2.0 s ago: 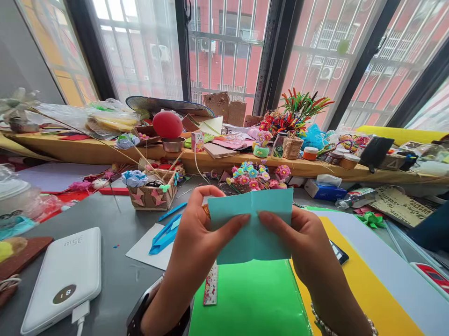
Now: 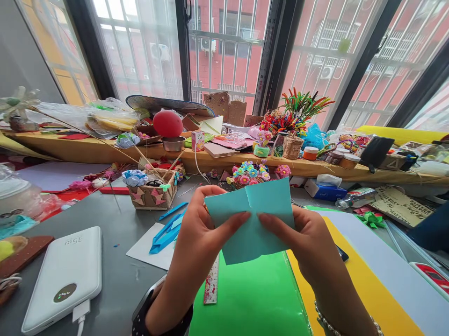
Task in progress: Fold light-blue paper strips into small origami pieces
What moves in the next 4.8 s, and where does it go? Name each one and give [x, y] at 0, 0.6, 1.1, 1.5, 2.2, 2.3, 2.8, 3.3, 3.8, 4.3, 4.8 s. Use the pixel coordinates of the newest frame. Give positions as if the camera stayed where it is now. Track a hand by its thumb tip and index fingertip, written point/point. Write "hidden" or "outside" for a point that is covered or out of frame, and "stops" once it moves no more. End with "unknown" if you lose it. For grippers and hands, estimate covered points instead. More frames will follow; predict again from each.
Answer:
light-blue paper sheet: [253, 222] [253, 222] [255, 219] [255, 219] [254, 217] [254, 217] [250, 210] [252, 211] [253, 202] [230, 203] [238, 211]
left hand: [251, 209]/[225, 197] [252, 208]/[226, 192] [254, 211]/[225, 191] [253, 213]/[222, 194] [250, 209]/[216, 197] [249, 209]/[217, 199] [251, 206]/[226, 190] [249, 208]/[218, 193] [251, 206]/[234, 190] [236, 210]/[232, 216] [237, 200]/[247, 212]
right hand: [261, 216]/[257, 221] [262, 211]/[258, 215] [263, 212]/[257, 214] [263, 211]/[257, 212] [261, 212]/[258, 213] [260, 212]/[256, 212] [261, 215]/[258, 217] [261, 213]/[255, 215] [264, 207]/[262, 207] [261, 216]/[244, 194] [254, 213]/[254, 205]

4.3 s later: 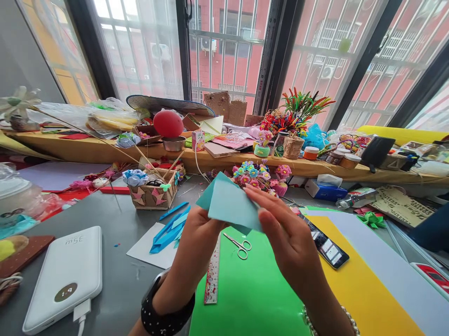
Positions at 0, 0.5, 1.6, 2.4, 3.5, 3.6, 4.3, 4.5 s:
light-blue paper sheet: [232, 203] [239, 211] [247, 217] [249, 212] [249, 214] [249, 213] [252, 217] [254, 216]
left hand: [237, 210]/[233, 216] [238, 199]/[248, 212] [240, 219]/[243, 219] [241, 214]/[243, 211] [242, 216]/[245, 218] stops
right hand: [262, 216]/[245, 194] [255, 213]/[255, 205] [256, 220]/[249, 222] [262, 216]/[252, 212] [262, 214]/[255, 207] [257, 218]/[250, 215] [265, 215]/[258, 212] [275, 205]/[270, 204]

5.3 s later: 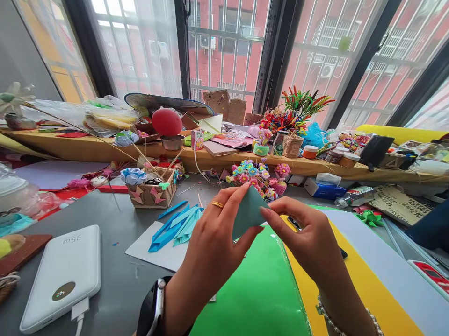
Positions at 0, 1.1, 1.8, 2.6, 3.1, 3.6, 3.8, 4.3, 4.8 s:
light-blue paper sheet: [249, 211] [259, 229] [258, 229] [254, 220] [254, 221] [254, 223] [254, 225] [254, 224] [252, 250]
left hand: [257, 225]/[250, 187] [276, 243]/[262, 194] [269, 234]/[258, 220] [243, 213]/[246, 204] [245, 217]/[252, 214] [248, 218]/[253, 215] [249, 220]/[252, 219] [249, 221]/[252, 220] [247, 222]/[250, 225]
right hand: [265, 212]/[264, 221] [268, 227]/[270, 227] [268, 218]/[270, 225] [266, 213]/[259, 211] [262, 213]/[253, 210] [259, 214]/[251, 214] [259, 215]/[250, 215] [258, 216]/[249, 215] [259, 220]/[255, 224]

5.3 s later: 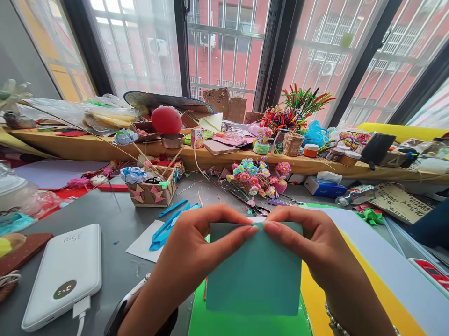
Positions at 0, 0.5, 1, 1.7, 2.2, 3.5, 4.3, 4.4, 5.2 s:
light-blue paper sheet: [255, 268] [255, 271] [257, 248] [261, 262] [263, 262] [258, 241] [259, 240] [258, 238] [258, 245]
left hand: [256, 228]/[254, 230] [257, 227]/[256, 232] [258, 221]/[251, 220] [260, 221]/[256, 232] [261, 220]/[257, 229] [257, 215]/[252, 216] [257, 213]/[253, 213] [258, 215]/[252, 214] [255, 212]/[251, 223]
right hand: [264, 225]/[264, 234] [265, 224]/[265, 234] [268, 218]/[271, 230] [267, 216]/[275, 234] [271, 212]/[273, 228] [267, 213]/[267, 217] [268, 208]/[267, 213] [267, 209]/[266, 213] [267, 211]/[265, 216]

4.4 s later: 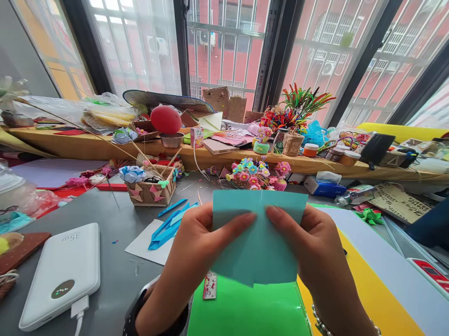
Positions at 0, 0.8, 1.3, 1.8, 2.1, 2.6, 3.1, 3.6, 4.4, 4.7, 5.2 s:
light-blue paper sheet: [257, 237] [258, 245] [256, 237] [258, 247] [258, 245] [257, 241] [259, 244] [259, 236] [261, 238] [262, 241] [259, 234]
left hand: [258, 215]/[252, 213] [255, 211]/[250, 222] [254, 207]/[250, 215] [256, 210]/[252, 223] [256, 214]/[250, 221] [256, 215]/[251, 218] [258, 217]/[253, 221] [255, 220]/[252, 226] [259, 219]/[254, 223] [257, 217]/[255, 222] [256, 218]/[251, 220]
right hand: [267, 208]/[266, 212] [267, 210]/[265, 216] [263, 213]/[262, 210] [268, 211]/[266, 223] [266, 210]/[264, 218] [265, 212]/[263, 216] [266, 213]/[263, 217] [262, 219]/[263, 221] [266, 217]/[265, 226] [265, 215]/[266, 224] [263, 217]/[262, 221]

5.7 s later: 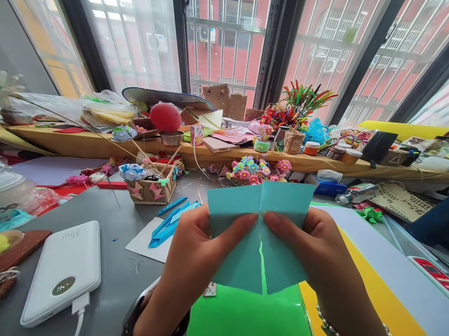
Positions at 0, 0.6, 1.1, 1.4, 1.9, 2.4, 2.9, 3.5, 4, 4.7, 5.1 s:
light-blue paper sheet: [261, 235] [260, 223] [260, 229] [259, 222] [260, 228] [262, 219] [263, 221] [260, 215] [300, 201] [275, 196] [262, 205]
light-blue paper strip: hidden hidden hidden hidden hidden hidden hidden hidden [221, 211] [231, 252] [231, 257]
left hand: [257, 213]/[251, 221] [255, 211]/[251, 211] [256, 215]/[254, 217] [254, 218]/[251, 218] [255, 215]/[253, 222] [256, 221]/[253, 219] [253, 215]/[249, 225] [253, 213]/[249, 217] [246, 209]/[242, 210] [234, 231]/[230, 237] [253, 209]/[250, 222]
right hand: [263, 214]/[263, 222] [267, 215]/[263, 218] [265, 214]/[263, 219] [264, 214]/[263, 218] [264, 213]/[262, 216] [265, 216]/[262, 218] [264, 213]/[261, 215] [264, 215]/[260, 214] [275, 207]/[271, 207] [272, 192]/[261, 192] [258, 201]/[250, 209]

